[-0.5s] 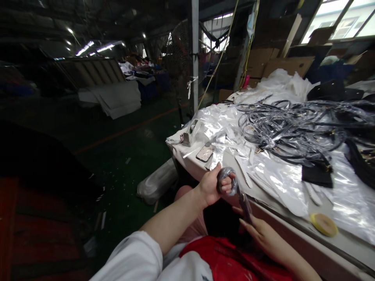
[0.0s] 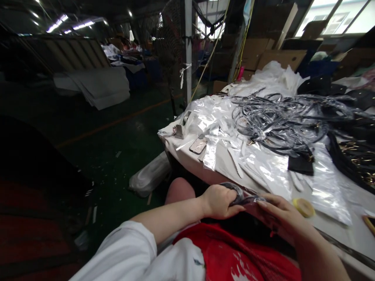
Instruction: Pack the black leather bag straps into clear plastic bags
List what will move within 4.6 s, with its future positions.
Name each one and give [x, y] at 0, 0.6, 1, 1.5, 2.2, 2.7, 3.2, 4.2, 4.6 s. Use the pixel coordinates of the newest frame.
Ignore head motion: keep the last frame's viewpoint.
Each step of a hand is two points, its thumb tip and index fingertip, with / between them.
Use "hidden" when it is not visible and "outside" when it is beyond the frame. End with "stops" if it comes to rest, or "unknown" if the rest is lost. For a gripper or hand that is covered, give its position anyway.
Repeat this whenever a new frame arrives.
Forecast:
black strap in clear plastic sleeve: [240, 196] [232, 195] [234, 213] [239, 204] [233, 199] [235, 205] [239, 215] [218, 233] [218, 232]
white wrapping strip: [236, 162] [236, 162] [236, 162] [236, 162] [236, 162] [236, 162] [236, 162] [236, 162] [228, 156]
left hand: [246, 209]/[233, 201] [232, 175]/[238, 194] [234, 185]/[235, 188] [245, 188]/[244, 188] [233, 177]/[237, 185] [236, 182]/[240, 189] [244, 194]/[246, 199] [227, 232]/[232, 233] [228, 229]/[232, 230]
right hand: [258, 202]/[250, 205] [239, 198]/[222, 200] [236, 206]/[237, 212] [237, 204]/[232, 204] [248, 210]/[237, 199] [238, 203]/[233, 204] [235, 210]/[228, 205] [233, 164]/[233, 167] [237, 163]/[236, 166]

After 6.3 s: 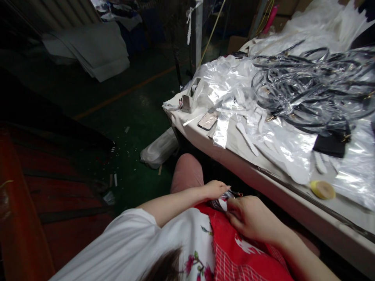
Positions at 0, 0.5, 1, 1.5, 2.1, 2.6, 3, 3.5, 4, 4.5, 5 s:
black strap in clear plastic sleeve: [219, 203] [221, 204] [224, 204] [230, 207] [235, 202] [232, 205] [233, 203] [226, 194] [237, 206] [235, 209] [235, 208]
white wrapping strip: [223, 204] [228, 193] [236, 199] [245, 192] [251, 190] [244, 195] [242, 193] [233, 185] [248, 184] [246, 198] [247, 197]
left hand: [231, 187]/[229, 196] [234, 189]/[231, 196] [234, 189]/[234, 196] [243, 196]/[238, 201] [247, 190]/[239, 196] [243, 187]/[237, 196] [250, 187]/[241, 197] [240, 174]/[239, 185] [250, 189]/[244, 198] [252, 192]/[247, 203] [254, 190]/[245, 202]
right hand: [231, 210]/[232, 216] [231, 200]/[229, 200] [233, 201]/[238, 205] [241, 185]/[242, 195] [249, 184]/[246, 187] [246, 188]/[244, 189] [255, 185]/[252, 187] [232, 205]/[226, 194] [251, 183]/[250, 185] [251, 185]/[247, 188] [253, 187]/[251, 190]

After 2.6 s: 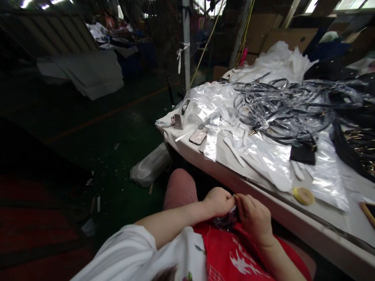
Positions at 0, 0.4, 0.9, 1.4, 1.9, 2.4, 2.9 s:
black strap in clear plastic sleeve: [226, 219] [227, 217] [220, 208] [230, 219] [228, 223] [228, 222] [226, 220]
white wrapping strip: [234, 205] [232, 203] [224, 197] [237, 194] [237, 207] [237, 206] [237, 197]
left hand: [235, 199]/[230, 209] [241, 198]/[234, 210] [231, 186]/[231, 197] [240, 200]/[236, 210] [242, 203]/[239, 216] [244, 201]/[237, 215] [240, 198]/[233, 210]
right hand: [237, 200]/[236, 200] [244, 196]/[242, 198] [225, 219]/[219, 208] [240, 193]/[240, 196] [241, 196]/[238, 200] [243, 198]/[241, 201] [240, 195]/[238, 201]

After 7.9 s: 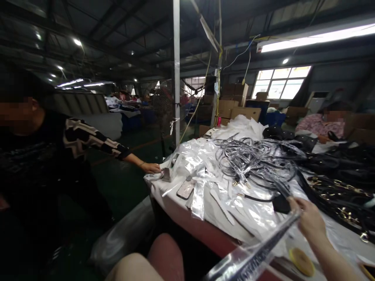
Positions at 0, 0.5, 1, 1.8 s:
black strap in clear plastic sleeve: [270, 242] [246, 247] outside outside

